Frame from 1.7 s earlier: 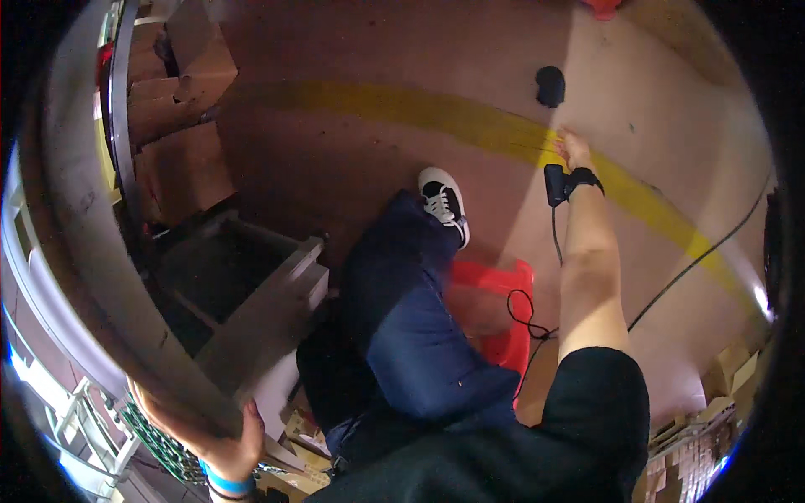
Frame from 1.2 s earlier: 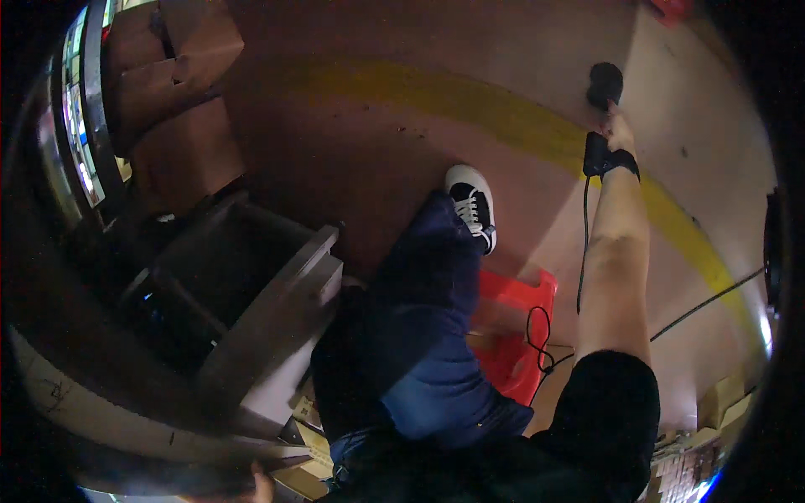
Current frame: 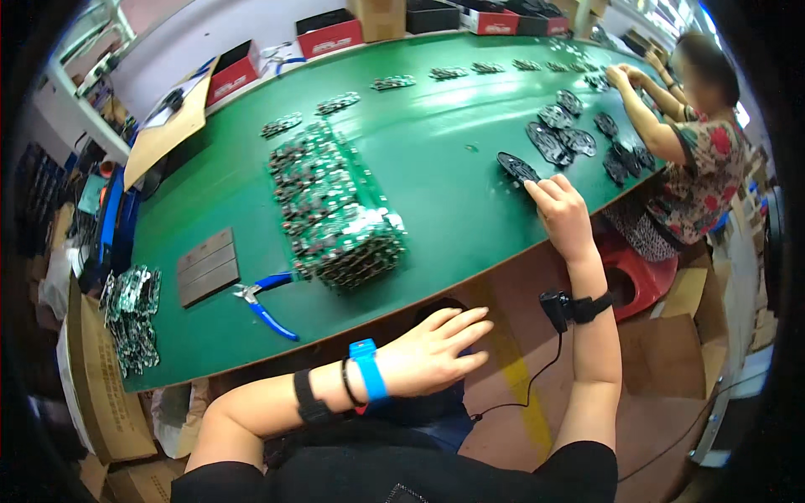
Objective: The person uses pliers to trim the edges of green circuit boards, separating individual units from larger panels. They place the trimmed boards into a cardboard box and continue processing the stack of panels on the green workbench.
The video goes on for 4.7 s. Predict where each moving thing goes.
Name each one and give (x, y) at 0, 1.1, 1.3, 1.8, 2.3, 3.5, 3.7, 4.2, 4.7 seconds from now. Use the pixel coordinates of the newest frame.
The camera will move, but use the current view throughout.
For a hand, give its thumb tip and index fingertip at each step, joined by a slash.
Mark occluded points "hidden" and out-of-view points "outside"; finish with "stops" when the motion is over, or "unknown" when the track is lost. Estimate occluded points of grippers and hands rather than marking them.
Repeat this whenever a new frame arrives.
black plastic mouse shell: (517, 169) (478, 173) stops
blue-handled cutting pliers: (255, 298) (255, 298) (255, 298) (255, 298) (226, 260) (208, 304) (212, 302) (212, 301) (211, 295)
green four-board circuit panel: (333, 195) (341, 178) (301, 169) (205, 299) (197, 321) (216, 342) stops
left hand: (460, 368)/(490, 351) (234, 308)/(249, 317) (219, 284)/(240, 274) (163, 298)/(184, 280) (151, 318)/(174, 295) (178, 341)/(190, 313) stops
right hand: (544, 199)/(534, 180) (339, 232)/(338, 143) (281, 253)/(304, 153) (315, 335)/(299, 263) (245, 275)/(236, 272) (235, 315)/(200, 278) (242, 312)/(206, 280) (241, 311)/(204, 279) (237, 306)/(202, 277)

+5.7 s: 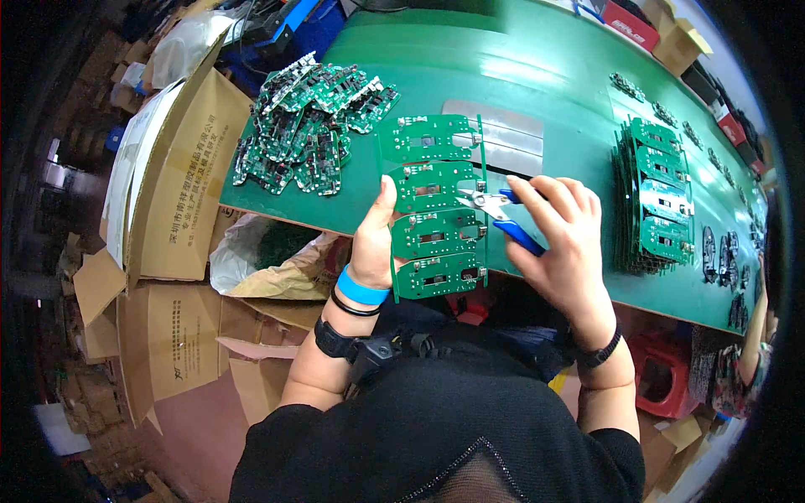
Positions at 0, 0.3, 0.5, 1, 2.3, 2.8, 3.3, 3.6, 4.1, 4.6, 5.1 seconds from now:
blue-handled cutting pliers: (496, 207) (484, 204) (483, 204) (481, 202) (511, 214) stops
green four-board circuit panel: (435, 207) (441, 208) (439, 207) (439, 207) (303, 244) (298, 247) (334, 213) (347, 195) (344, 198) (341, 202) (338, 203)
small green circuit board: hidden hidden hidden hidden (363, 109) (351, 114) (400, 108) (449, 83) (576, 57) (617, 88) (554, 61)
left hand: (380, 174)/(442, 170) (397, 177)/(443, 168) (391, 177)/(441, 167) (389, 175)/(442, 168) (255, 236)/(295, 200) (251, 241)/(292, 204) (282, 196)/(332, 170) (294, 173)/(351, 151) (293, 178)/(352, 157) (292, 182)/(354, 164) (288, 184)/(346, 163)
right hand: (517, 239)/(517, 181) (506, 238)/(505, 177) (506, 237)/(502, 178) (504, 234)/(501, 180) (417, 190)/(418, 165) (350, 130)/(357, 120) (391, 90)/(380, 91) (424, 67)/(428, 71) (570, 41)/(566, 31) (613, 58)/(614, 64) (575, 47)/(575, 49)

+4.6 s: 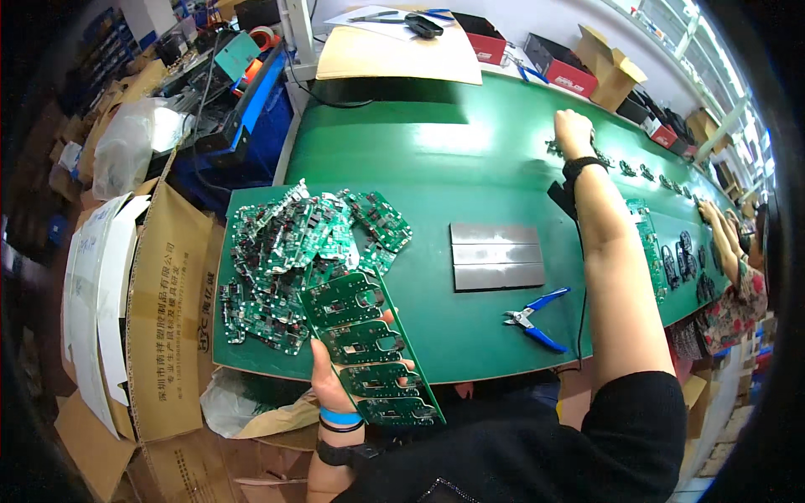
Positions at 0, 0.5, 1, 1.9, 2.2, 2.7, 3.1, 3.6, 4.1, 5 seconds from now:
blue-handled cutting pliers: (526, 319) (526, 319) (526, 319) (526, 319) (524, 319) (525, 299) (513, 316) (515, 344) (512, 344) (522, 315)
green four-board circuit panel: (367, 352) (362, 351) (363, 354) (393, 323) (422, 310) (430, 304) (465, 318) (461, 321) (463, 322) (447, 344)
small green circuit board: (566, 148) (506, 135) (505, 136) (552, 156) stops
left hand: (304, 339)/(369, 309) (298, 340)/(358, 307) (299, 340)/(357, 307) (327, 313)/(381, 283) (365, 298)/(409, 263) (383, 283)/(432, 268) (432, 300)/(465, 280) (428, 302)/(459, 279) (430, 306)/(459, 279) (399, 324)/(447, 295)
right hand: (561, 122)/(562, 126) (525, 118)/(524, 118) (502, 117)/(514, 120) (538, 341)/(554, 286) (540, 333)/(540, 289) (535, 324)/(532, 279) (524, 330)/(525, 291) (530, 354)/(525, 318) (528, 355)/(523, 321) (528, 332)/(531, 297)

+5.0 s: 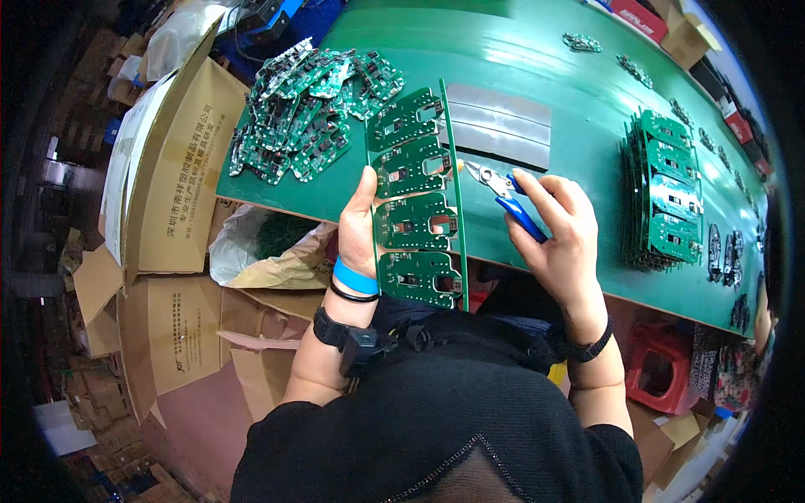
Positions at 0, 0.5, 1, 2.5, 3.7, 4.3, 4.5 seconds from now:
blue-handled cutting pliers: (503, 187) (507, 216) (471, 236) (501, 184) (521, 215) stops
green four-board circuit panel: (416, 201) (419, 164) (416, 155) (417, 198) (409, 174) (495, 61) (510, 75)
left hand: (367, 164)/(426, 147) (359, 135)/(425, 126) (367, 126)/(418, 116) (370, 161)/(430, 144) (359, 152)/(398, 142) (489, 62)/(493, 34) (515, 72)/(523, 53)
right hand: (516, 221)/(521, 174) (530, 250)/(527, 193) (509, 267)/(495, 208) (515, 220)/(520, 172) (631, 251)/(636, 258) (671, 221)/(670, 217) (681, 222)/(681, 220)

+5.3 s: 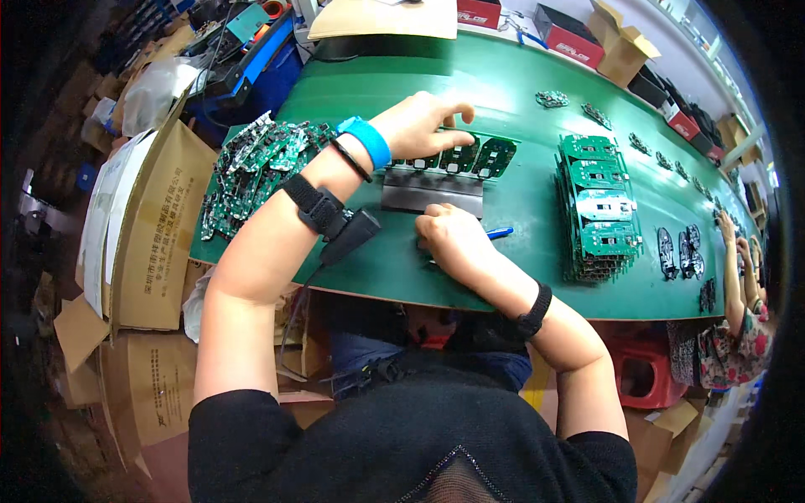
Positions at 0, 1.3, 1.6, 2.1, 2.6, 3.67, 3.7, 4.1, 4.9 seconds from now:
green four-board circuit panel: (447, 155) (409, 150) (436, 151) (440, 152) (436, 151) hidden hidden hidden hidden
small green circuit board: hidden hidden hidden hidden hidden (400, 129) (402, 130) (385, 112) (488, 43)
small green circuit board: hidden hidden hidden hidden hidden (390, 144) (391, 146) (381, 137) (457, 86)
small green circuit board: hidden hidden hidden hidden hidden (452, 146) (453, 148) (453, 148) (478, 176)
small green circuit board: hidden hidden hidden hidden hidden (484, 161) (485, 164) (484, 164) (520, 214)
left hand: (466, 144)/(469, 129) (414, 108)/(413, 116) (402, 72)/(417, 117) (425, 135)/(425, 127) (421, 137)/(424, 129) (430, 122)/(422, 127) (429, 121)/(421, 127) (416, 107)/(408, 112) (466, 57)/(459, 57)
right hand: (426, 236)/(428, 238) (482, 184)/(476, 146) (466, 147)/(476, 140) (469, 144)/(481, 142) (466, 143)/(478, 138) (456, 124)/(469, 122) (453, 124)/(468, 124) (443, 137)/(471, 134) (479, 188)/(491, 163)

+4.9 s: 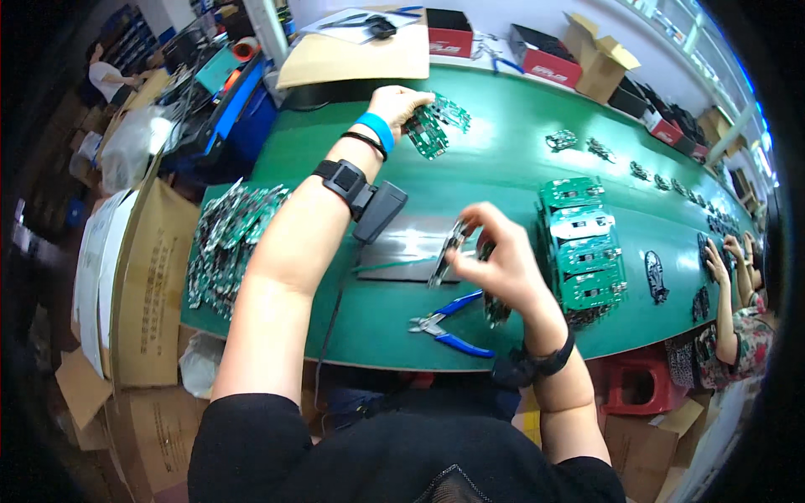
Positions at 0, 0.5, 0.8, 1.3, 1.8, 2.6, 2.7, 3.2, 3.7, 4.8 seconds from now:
small green circuit board: (450, 113) (512, 121) stops
small green circuit board: (426, 135) (487, 152) (442, 117) stops
small green circuit board: (448, 251) (446, 287) (442, 287) (465, 246) (372, 115) stops
small green circuit board: (493, 287) (486, 311) (482, 315) (493, 290) (468, 288) (396, 120) (330, 104) (316, 128) stops
thin green circuit board edge strip: (402, 263) (402, 263) (402, 263) (402, 263) (402, 263) (402, 263) (402, 263) (402, 263) hidden (424, 273)
thin green circuit board edge strip: hidden (409, 245) (409, 245) (409, 245) (409, 245) (409, 245) (409, 245) (409, 245) (409, 245) (430, 248)
green four-board circuit panel: (584, 241) (584, 241) (584, 241) (584, 241) (584, 241) (584, 241) (584, 241) (584, 241) (580, 239) (486, 245)
left hand: (435, 97)/(428, 98) (490, 124)/(472, 119) (423, 83)/(420, 95) (502, 220)/(483, 216) (363, 106)/(363, 102) (405, 107)/(400, 94) (332, 88)/(324, 85) (303, 100)/(279, 116) (433, 242)/(411, 250) (394, 270)/(396, 252)
right hand: (452, 255)/(464, 223) (446, 297)/(449, 260) (443, 298)/(446, 260) (464, 256)/(480, 225) (471, 245)/(467, 235) (469, 243)/(478, 213) (453, 257)/(453, 231) (457, 266)/(454, 245) (559, 285)/(595, 226) (488, 320)/(522, 237)

